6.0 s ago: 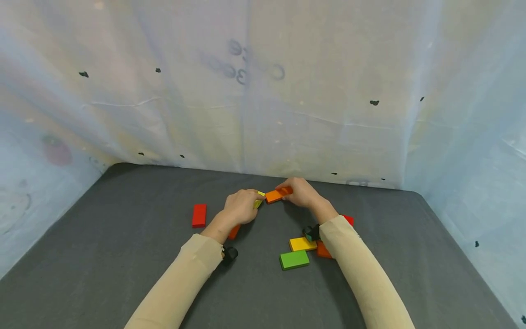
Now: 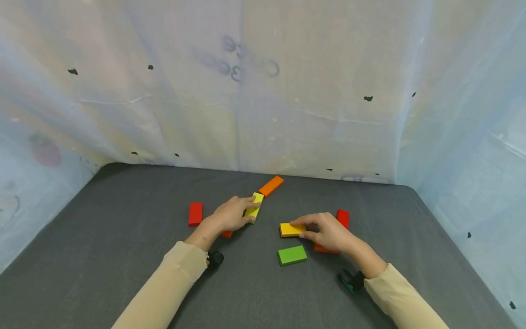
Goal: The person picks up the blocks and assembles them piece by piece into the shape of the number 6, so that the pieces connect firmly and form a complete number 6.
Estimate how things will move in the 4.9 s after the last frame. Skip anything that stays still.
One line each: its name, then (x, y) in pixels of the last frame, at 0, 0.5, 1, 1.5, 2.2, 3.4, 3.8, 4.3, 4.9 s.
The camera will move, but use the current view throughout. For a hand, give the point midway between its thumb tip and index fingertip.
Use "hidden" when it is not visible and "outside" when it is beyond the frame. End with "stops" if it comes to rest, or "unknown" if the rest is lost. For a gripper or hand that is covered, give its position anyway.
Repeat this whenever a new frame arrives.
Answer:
golden-yellow block: (293, 229) (283, 223) (273, 221) (271, 221) stops
green block: (292, 255) (292, 255) (292, 255) (292, 255) (292, 255) (292, 255) (292, 255) (292, 255) (294, 243)
right hand: (292, 232) (281, 225) (272, 222) (268, 222) (267, 221) (287, 237) (288, 250) (290, 257) (291, 246)

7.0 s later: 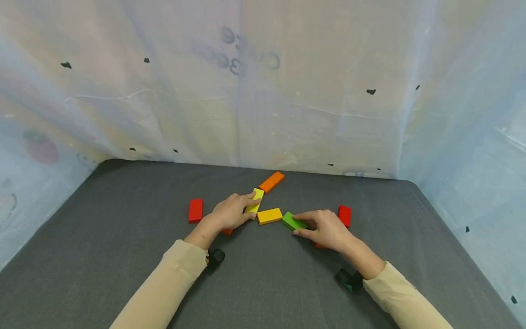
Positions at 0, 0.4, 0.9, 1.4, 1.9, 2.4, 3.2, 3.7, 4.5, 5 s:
orange block: (321, 244) (321, 244) (328, 239) (329, 240) (331, 245) (331, 252) (323, 253) (313, 252) (305, 250) (302, 248)
right hand: (291, 227) (301, 233) (311, 240) (319, 243) (319, 245) (322, 255) (316, 255) (305, 255) (297, 252) (295, 252)

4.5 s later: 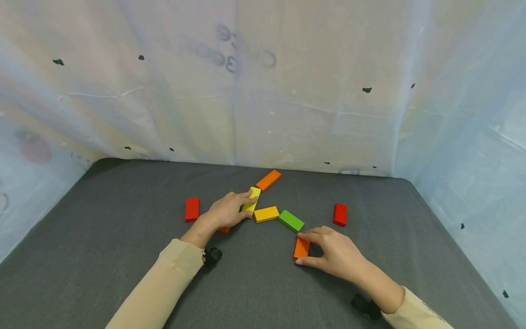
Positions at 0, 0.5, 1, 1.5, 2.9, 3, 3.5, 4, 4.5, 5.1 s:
right hand: (294, 250) (292, 250) (291, 249) (307, 237) (330, 220) stops

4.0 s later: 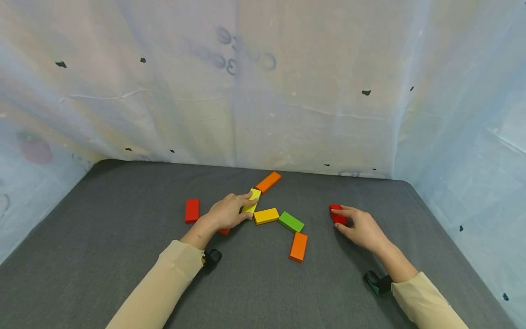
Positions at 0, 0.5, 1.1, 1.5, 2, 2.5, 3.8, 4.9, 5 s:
red block: (339, 216) (337, 214) (335, 215) (331, 217) (327, 218) (322, 219) (307, 227) (292, 240) (290, 241)
right hand: (332, 219) (331, 218) (331, 219) (327, 221) (323, 222) (319, 224) (303, 234) (290, 249) (289, 250)

